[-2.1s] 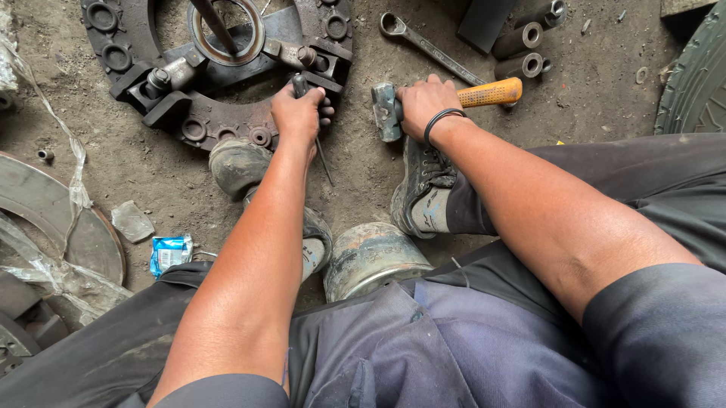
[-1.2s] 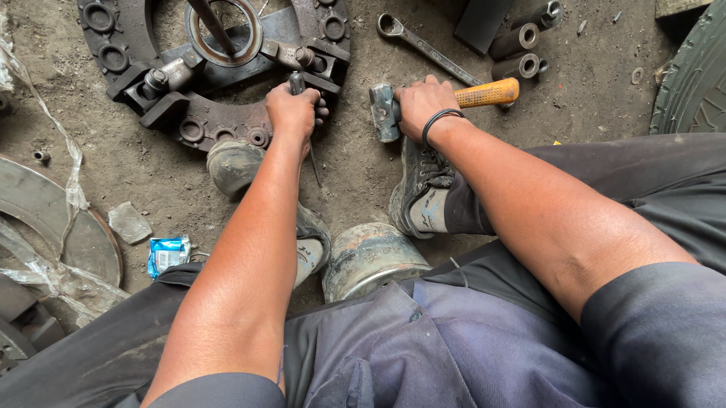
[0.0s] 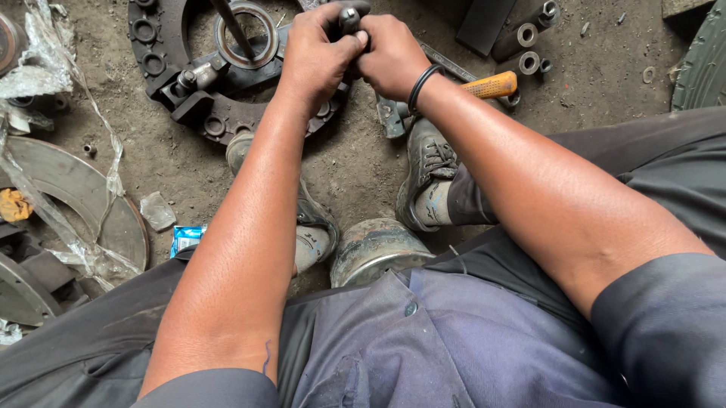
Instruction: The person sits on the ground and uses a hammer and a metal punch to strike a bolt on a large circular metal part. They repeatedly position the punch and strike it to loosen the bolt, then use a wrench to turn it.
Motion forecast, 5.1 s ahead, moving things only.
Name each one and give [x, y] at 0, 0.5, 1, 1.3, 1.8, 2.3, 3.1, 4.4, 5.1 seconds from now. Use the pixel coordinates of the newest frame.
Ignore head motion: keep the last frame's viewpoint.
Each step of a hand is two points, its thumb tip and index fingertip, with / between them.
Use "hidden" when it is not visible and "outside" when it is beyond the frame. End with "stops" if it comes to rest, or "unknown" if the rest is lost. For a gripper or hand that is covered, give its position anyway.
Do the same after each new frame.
hammer with orange handle: [445, 97] [445, 97] [445, 97] [445, 97] [445, 97] [449, 91] [446, 48] [426, 63] [423, 66]
black-handled screwdriver (punch): [347, 34] [351, 43] [350, 45] [350, 44] [348, 45] [349, 47] [342, 48] [334, 47] [334, 43]
left hand: [361, 39]/[365, 12] [366, 47]/[368, 16] [364, 49]/[368, 20] [364, 47]/[367, 17] [360, 50]/[367, 20] [362, 56]/[370, 31] [357, 59]/[362, 36] [352, 55]/[355, 37] [353, 52]/[351, 32]
right hand: [353, 51]/[353, 45] [350, 62]/[355, 51] [351, 63]/[354, 54] [348, 64]/[353, 52] [348, 62]/[355, 54] [422, 98]/[421, 93] [412, 47]/[423, 34] [395, 64]/[404, 54] [394, 67]/[403, 58]

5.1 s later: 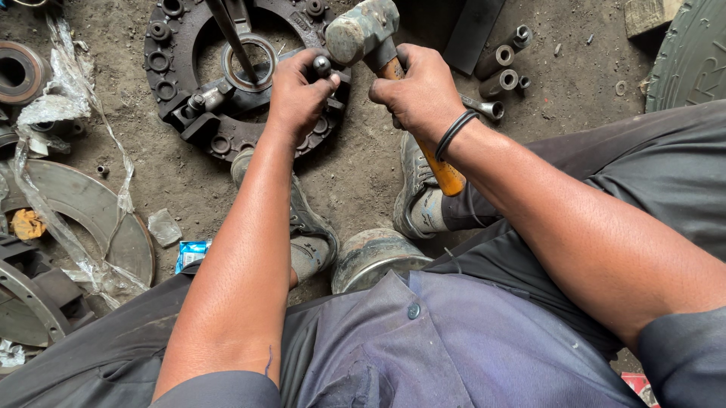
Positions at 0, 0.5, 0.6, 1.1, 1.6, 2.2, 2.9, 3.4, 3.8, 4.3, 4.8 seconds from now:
hammer with orange handle: [400, 90] [400, 91] [400, 91] [397, 91] [398, 90] [398, 91] [403, 98] [399, 140] [403, 137] [408, 132] [410, 127]
black-handled screwdriver (punch): [320, 73] [319, 72] [319, 72] [324, 72] [327, 74] [329, 74] [307, 132] [314, 165] [316, 164] [306, 131] [301, 129]
left hand: [338, 80]/[335, 62] [337, 81]/[335, 63] [338, 80]/[335, 64] [342, 80]/[342, 66] [343, 80]/[340, 68] [345, 80]/[345, 66] [313, 94]/[308, 94] [324, 133]/[316, 117] [327, 130]/[321, 123] [319, 124]/[308, 121] [313, 124]/[305, 118]
right hand: [374, 91]/[382, 83] [373, 92]/[381, 84] [372, 92]/[380, 84] [371, 90]/[380, 84] [371, 90]/[380, 82] [371, 91]/[380, 84] [375, 94]/[384, 87] [380, 136]/[392, 138] [391, 145]/[404, 126] [366, 145]/[370, 131] [361, 158]/[365, 143]

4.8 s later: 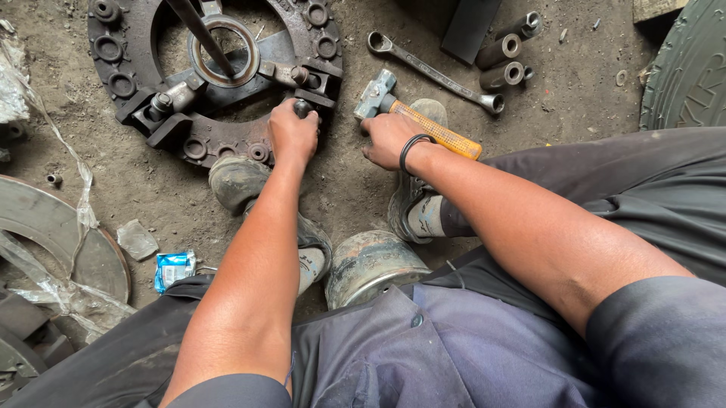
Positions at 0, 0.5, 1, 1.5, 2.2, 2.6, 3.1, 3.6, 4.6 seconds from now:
black-handled screwdriver (punch): [302, 118] [302, 117] [305, 144] [313, 153] [306, 113] [308, 116] [312, 119] [343, 185] [343, 160]
left hand: [315, 113]/[306, 105] [320, 109]/[306, 104] [321, 118]/[316, 109] [326, 117]/[324, 116] [319, 105]/[309, 101] [315, 107]/[308, 109] [321, 95]/[313, 101] [323, 129]/[313, 127] [332, 123]/[333, 119]
right hand: [367, 150]/[370, 134] [361, 154]/[363, 137] [358, 155]/[360, 140] [358, 159]/[361, 142] [352, 163]/[355, 145] [353, 162]/[356, 144] [339, 120]/[346, 152] [339, 187]/[353, 192] [345, 175]/[341, 167]

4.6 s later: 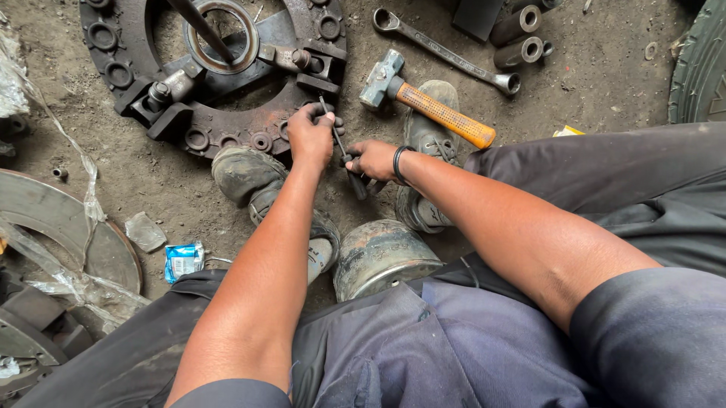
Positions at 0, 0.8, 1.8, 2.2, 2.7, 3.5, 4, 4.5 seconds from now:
black-handled screwdriver (punch): [344, 152] [349, 150] [356, 152] [355, 152] [354, 152] [350, 147] [370, 118] [367, 113]
left hand: [331, 113]/[332, 109] [336, 110]/[331, 105] [313, 90]/[312, 95] [312, 92]/[313, 94] [315, 89]/[312, 96] [314, 94]/[314, 97] [311, 102]/[314, 97] [317, 107]/[312, 101]
right hand: [346, 167]/[342, 158] [351, 163]/[349, 154] [360, 167]/[361, 159] [361, 167]/[362, 160] [357, 168]/[357, 160] [352, 159]/[351, 156] [377, 120]/[383, 115] [369, 111]/[377, 111]

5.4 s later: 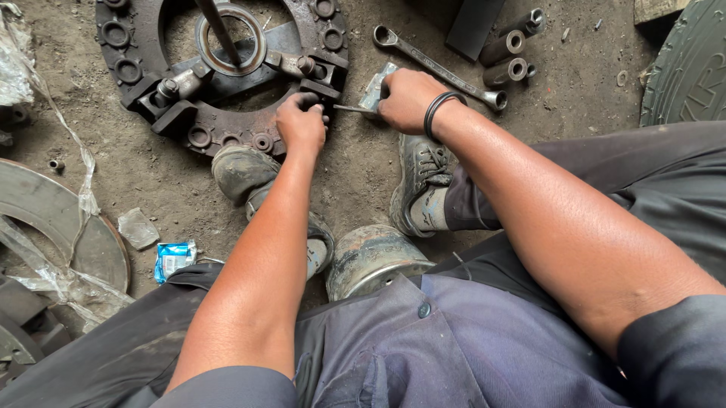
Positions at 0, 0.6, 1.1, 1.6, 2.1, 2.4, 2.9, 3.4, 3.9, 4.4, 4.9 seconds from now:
hammer with orange handle: [417, 113] [417, 113] [417, 113] [417, 113] [417, 113] [417, 113] [417, 113] [417, 113] [417, 113] [414, 107] [444, 79]
black-handled screwdriver (punch): [378, 112] [380, 118] [373, 102] [366, 100] [364, 100] [364, 99] [364, 100] [363, 106] [382, 94] [381, 100] [370, 95]
left hand: [318, 106]/[317, 98] [320, 102]/[321, 101] [317, 99]/[316, 99] [320, 99]/[320, 98] [321, 100]/[321, 98] [321, 100]/[321, 98] [322, 100]/[321, 97] [323, 100]/[322, 96] [383, 93]/[367, 36] [417, 105]/[430, 81] [408, 94]/[408, 78]
right hand: [388, 106]/[390, 102] [383, 124]/[390, 117] [386, 107]/[385, 92] [377, 107]/[376, 94] [381, 105]/[377, 96] [381, 104]/[375, 92] [380, 105]/[377, 94] [379, 111]/[371, 104] [377, 76]/[381, 61] [389, 112]/[402, 110] [421, 54]/[431, 65]

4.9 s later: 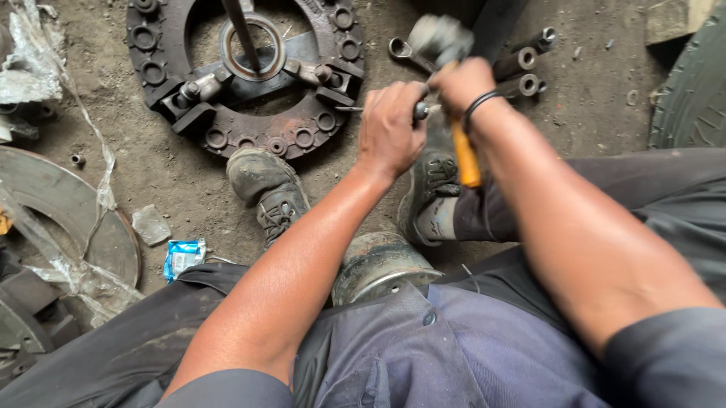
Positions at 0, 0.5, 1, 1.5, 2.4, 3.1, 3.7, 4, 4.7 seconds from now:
hammer with orange handle: [454, 96] [484, 130] [466, 132] [462, 129] [459, 134] [440, 126] [462, 132] [437, 126] [393, 133]
black-handled screwdriver (punch): [383, 110] [389, 117] [379, 115] [378, 113] [380, 113] [381, 119] [381, 123] [358, 118] [308, 125]
left hand: [420, 111]/[422, 96] [422, 124]/[420, 110] [411, 120]/[412, 106] [410, 113]/[409, 102] [407, 112]/[407, 100] [407, 99]/[395, 97] [424, 127]/[412, 117] [374, 116]/[370, 113] [327, 117]/[326, 119]
right hand: [432, 72]/[441, 82] [453, 126]/[455, 106] [431, 128]/[438, 108] [428, 125]/[435, 108] [432, 134]/[437, 116] [431, 126]/[437, 107] [438, 114]/[448, 111] [416, 111]/[423, 113] [343, 127]/[348, 122]

